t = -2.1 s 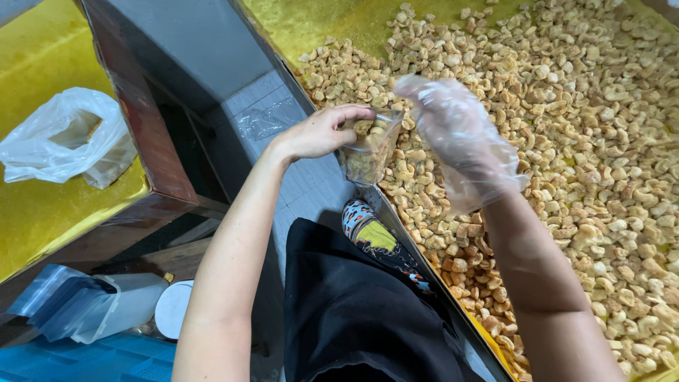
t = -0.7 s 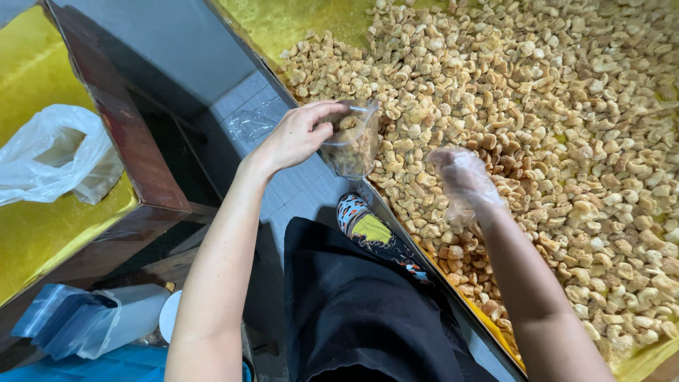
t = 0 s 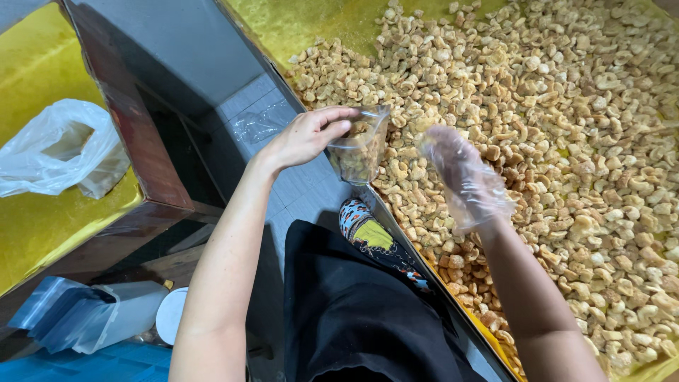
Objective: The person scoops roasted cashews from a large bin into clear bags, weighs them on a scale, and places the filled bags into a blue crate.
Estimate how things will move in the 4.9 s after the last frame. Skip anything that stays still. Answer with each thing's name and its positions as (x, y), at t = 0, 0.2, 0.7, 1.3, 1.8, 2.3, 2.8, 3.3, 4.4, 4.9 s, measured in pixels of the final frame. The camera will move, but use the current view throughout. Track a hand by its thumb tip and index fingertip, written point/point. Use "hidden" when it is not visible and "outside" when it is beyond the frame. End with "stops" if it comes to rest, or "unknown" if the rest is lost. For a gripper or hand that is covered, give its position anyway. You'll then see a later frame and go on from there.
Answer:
clear bag of cashews: (359, 147) (358, 151) (360, 151) (359, 175) (341, 280) (334, 298) (362, 205) (386, 178) (382, 174) (350, 277)
handful of cashews: (433, 145) (385, 115) hidden hidden hidden hidden hidden hidden hidden hidden
left hand: (347, 128)/(356, 114) (354, 122)/(359, 114) (359, 130)/(358, 115) (341, 135)/(331, 139) (321, 228)/(316, 229) (314, 262)/(320, 246) (349, 192)/(348, 184) (381, 177)/(385, 143) (375, 159)/(361, 156) (331, 227)/(318, 230)
right hand: (435, 139)/(427, 131) (389, 120)/(393, 102) (391, 111)/(391, 101) (389, 138)/(373, 120) (345, 235)/(329, 216) (325, 248)/(312, 228) (401, 158)/(392, 146) (399, 142)/(396, 149) (413, 188)/(405, 136) (353, 227)/(356, 212)

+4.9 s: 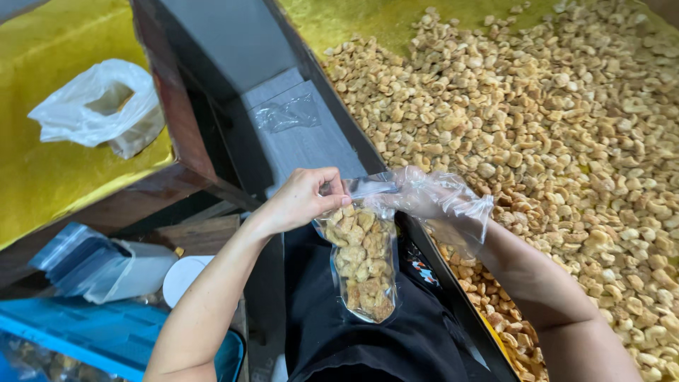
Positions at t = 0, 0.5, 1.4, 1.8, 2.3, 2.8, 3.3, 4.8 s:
clear bag of cashews: (362, 251) (351, 257) (347, 259) (333, 263) (218, 280) outside outside hidden
left hand: (352, 198)/(339, 200) (330, 202)/(332, 191) (297, 225)/(289, 224) (302, 216)/(310, 197) (172, 258)/(186, 242) outside outside (138, 260)/(146, 267)
right hand: (370, 205)/(373, 194) (362, 199)/(349, 193) (350, 199)/(352, 199) (329, 209)/(323, 207) (195, 227)/(183, 228) outside outside (116, 249)/(113, 245)

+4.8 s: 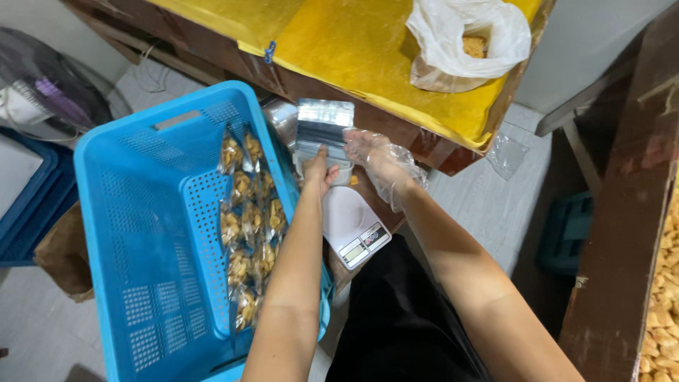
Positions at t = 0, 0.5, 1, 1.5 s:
empty clear zip bag: (324, 163) (308, 164) (374, 125) outside
left hand: (326, 148)/(321, 156) (311, 159)/(316, 164) (377, 144)/(372, 137) outside/(673, 317)
right hand: (350, 144)/(346, 135) (363, 160)/(357, 149) (484, 183)/(477, 166) outside

